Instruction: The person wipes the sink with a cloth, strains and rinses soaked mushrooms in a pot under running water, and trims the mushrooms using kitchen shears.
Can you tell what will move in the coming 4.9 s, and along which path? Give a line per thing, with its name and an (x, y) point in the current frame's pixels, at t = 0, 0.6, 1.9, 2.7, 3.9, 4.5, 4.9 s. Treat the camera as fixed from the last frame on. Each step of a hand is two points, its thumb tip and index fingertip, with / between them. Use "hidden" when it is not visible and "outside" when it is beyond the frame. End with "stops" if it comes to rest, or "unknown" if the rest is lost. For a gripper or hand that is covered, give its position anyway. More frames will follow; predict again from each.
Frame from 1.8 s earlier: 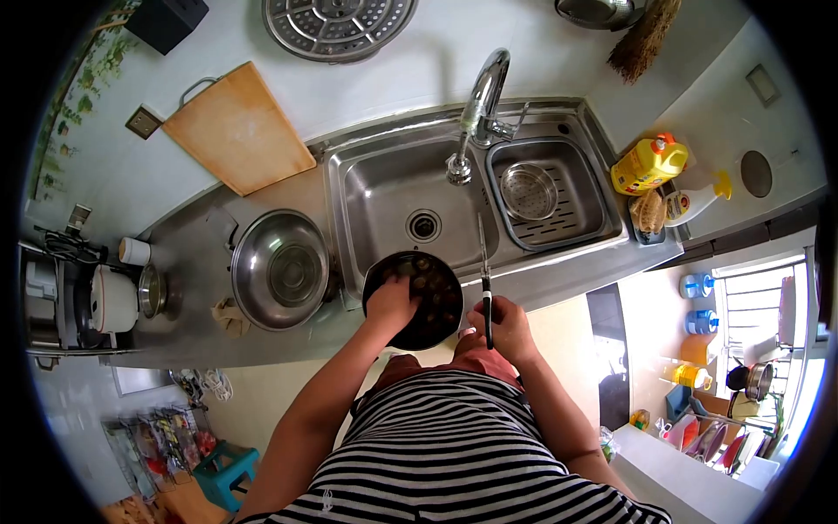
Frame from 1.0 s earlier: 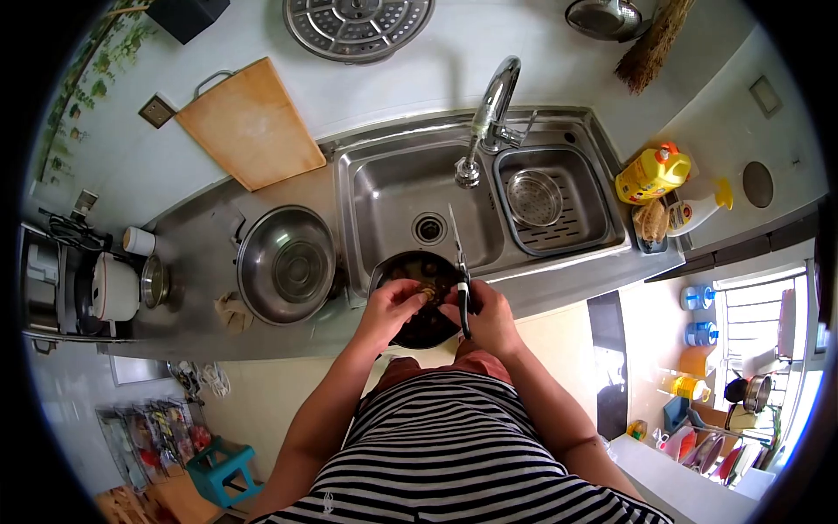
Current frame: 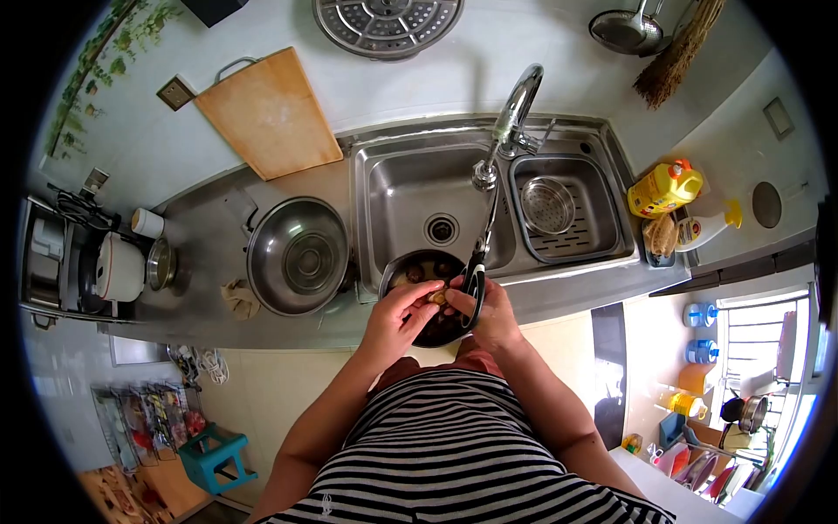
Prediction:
black-handled kitchen shears: (479, 255) (459, 262) (461, 300) (460, 303) (482, 257) (489, 281) (486, 295)
soaked brown mushroom: (437, 297) (421, 301) (422, 289) (423, 295) (412, 288) hidden hidden
left hand: (434, 309)/(437, 284) (420, 313)/(422, 289) (406, 292)/(416, 286) (407, 301)/(418, 290) (406, 291)/(410, 287) (425, 300)/(419, 300) (427, 296)/(427, 280)
right hand: (450, 292)/(451, 285) (433, 296)/(432, 289) (495, 321)/(498, 293) (489, 326)/(497, 300) (479, 280)/(496, 289) (483, 303)/(493, 314) (479, 315)/(492, 322)

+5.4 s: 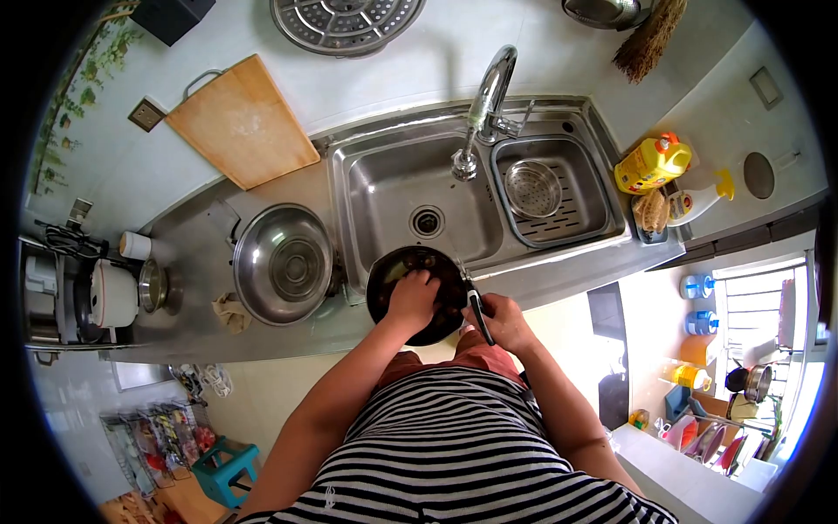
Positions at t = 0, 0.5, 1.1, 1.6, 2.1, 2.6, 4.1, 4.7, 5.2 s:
black-handled kitchen shears: (470, 288) (468, 292) (455, 284) (478, 284) (462, 280) (439, 263) (445, 248) (439, 295) (447, 296)
soaked brown mushroom: hidden hidden hidden hidden hidden (414, 298) (408, 290) (393, 283) (396, 286)
left hand: (432, 304)/(435, 288) (410, 286)/(420, 276) (419, 298)/(417, 289) (438, 270)/(424, 269) (427, 288)/(420, 284) (416, 309)/(413, 293) (407, 299)/(407, 277) (392, 294)/(394, 268) (392, 296)/(391, 264)
right hand: (465, 312)/(482, 317) (461, 318)/(479, 322) (448, 310)/(464, 311) (472, 311)/(490, 318) (459, 312)/(474, 311) (421, 297)/(428, 282) (421, 284)/(421, 277) (469, 319)/(477, 300) (478, 317)/(483, 296)

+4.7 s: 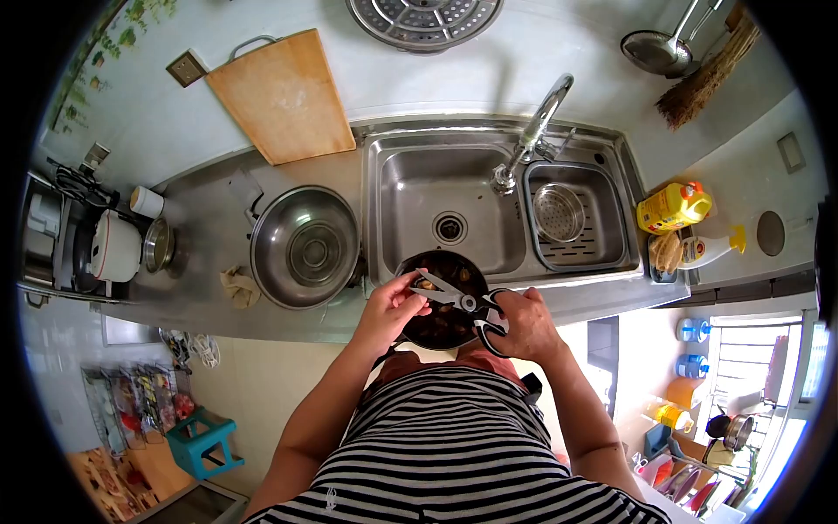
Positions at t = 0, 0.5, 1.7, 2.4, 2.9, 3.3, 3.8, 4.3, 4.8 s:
black-handled kitchen shears: (466, 303) (473, 305) (490, 279) (489, 272) (497, 298) (488, 320) (455, 286) (462, 302) (460, 334)
soaked brown mushroom: (424, 284) (429, 288) (454, 266) hidden hidden hidden hidden hidden hidden
soaked brown mushroom: hidden hidden hidden hidden hidden (457, 292) (435, 294) (436, 304) (417, 292)
left hand: (423, 296)/(427, 270) (424, 298)/(425, 266) (442, 262)/(453, 255) (434, 300)/(433, 292) (465, 300)/(465, 295) (452, 294)/(461, 288) (430, 308)/(439, 288) (433, 308)/(440, 292) (412, 298)/(425, 298)
right hand: (491, 331)/(503, 314) (499, 330)/(508, 310) (503, 312)/(518, 306) (502, 304)/(515, 299) (492, 331)/(512, 337) (478, 352)/(494, 362) (450, 317)/(466, 321) (459, 338)/(477, 343) (475, 365)/(488, 354)

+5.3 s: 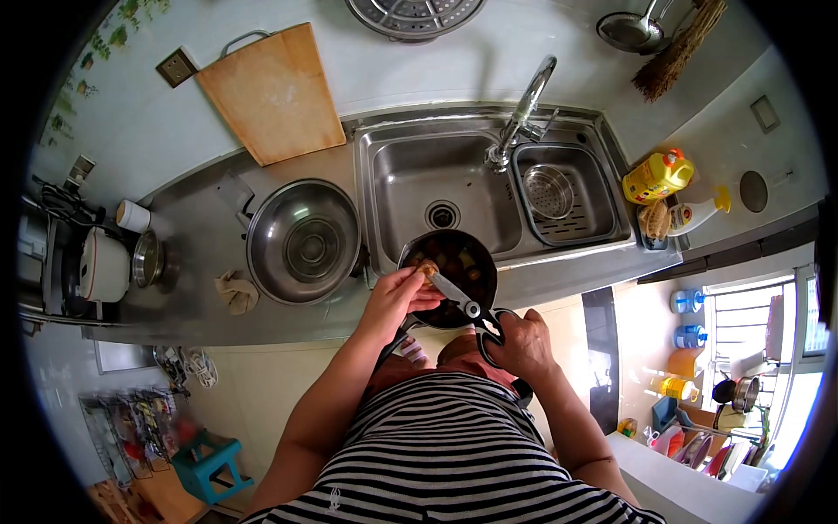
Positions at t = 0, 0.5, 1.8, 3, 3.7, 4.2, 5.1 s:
black-handled kitchen shears: (471, 308) (470, 301) (504, 284) (474, 302) (468, 302) (468, 299) (468, 294)
left hand: (421, 271)/(435, 275) (421, 258)/(438, 267) (453, 273)/(458, 259) (433, 256)/(441, 249) (424, 250)/(438, 252) stops
right hand: (489, 340)/(505, 332) (483, 333)/(501, 327) (509, 317)/(522, 319) (488, 335)/(503, 333) (477, 338)/(497, 329) (476, 332)/(494, 328) (477, 328)/(496, 323)

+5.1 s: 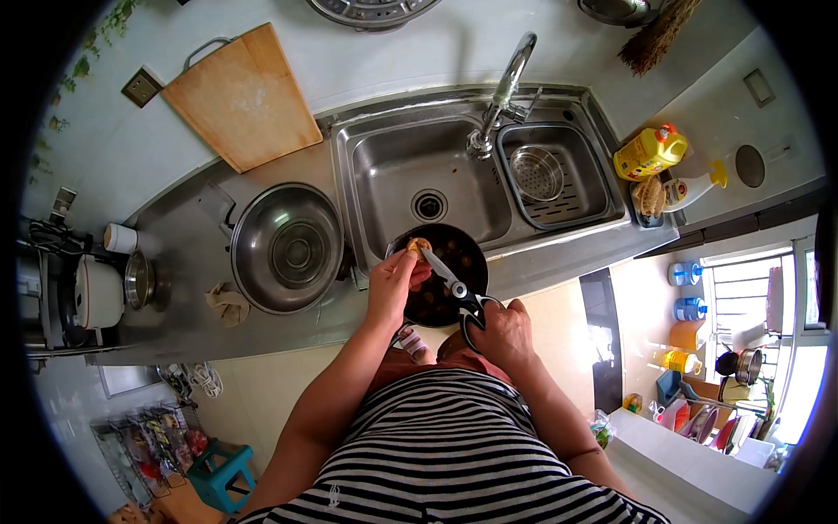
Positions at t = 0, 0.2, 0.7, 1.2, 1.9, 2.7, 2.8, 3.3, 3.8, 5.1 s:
black-handled kitchen shears: (458, 290) (461, 289) (475, 259) (490, 279) (512, 294) (504, 291) (500, 288) (484, 297) (477, 307) (470, 302)
left hand: (411, 251)/(424, 249) (413, 252)/(427, 250) (415, 258)/(426, 258) (430, 273)/(435, 265) (448, 255)/(445, 248) (440, 252)/(440, 234) (441, 256)/(442, 242) (433, 258)/(436, 251) (430, 265)/(432, 256) (425, 260)/(432, 259)
right hand: (470, 325)/(489, 318) (474, 321)/(490, 317) (487, 294)/(503, 289) (498, 311)/(512, 311) (519, 327)/(529, 327) (512, 323)/(524, 319) (509, 321)/(522, 316) (495, 331)/(510, 323) (491, 340)/(505, 332) (480, 335)/(500, 328)

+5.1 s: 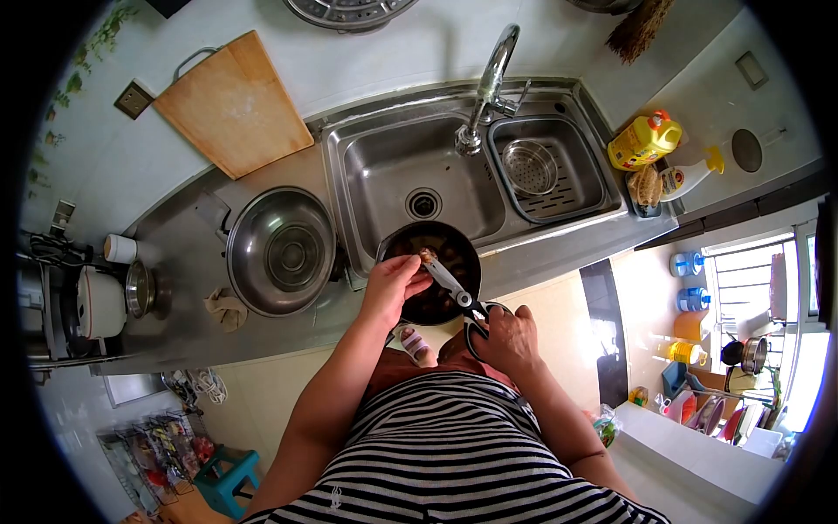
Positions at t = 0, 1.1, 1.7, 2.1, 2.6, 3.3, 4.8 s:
black-handled kitchen shears: (463, 299) (465, 298) (463, 291) (487, 276) (489, 293) (473, 302) (461, 290)
left hand: (415, 258)/(423, 257) (415, 259)/(424, 260) (417, 262)/(425, 264) (419, 283)/(419, 278) (441, 291)/(437, 277) (423, 261)/(424, 243) (415, 250)/(421, 248)
right hand: (475, 331)/(495, 324) (478, 328)/(496, 322) (478, 323)/(495, 317) (494, 309)/(510, 311) (498, 325)/(513, 328) (486, 332)/(500, 326) (473, 322)/(489, 319)

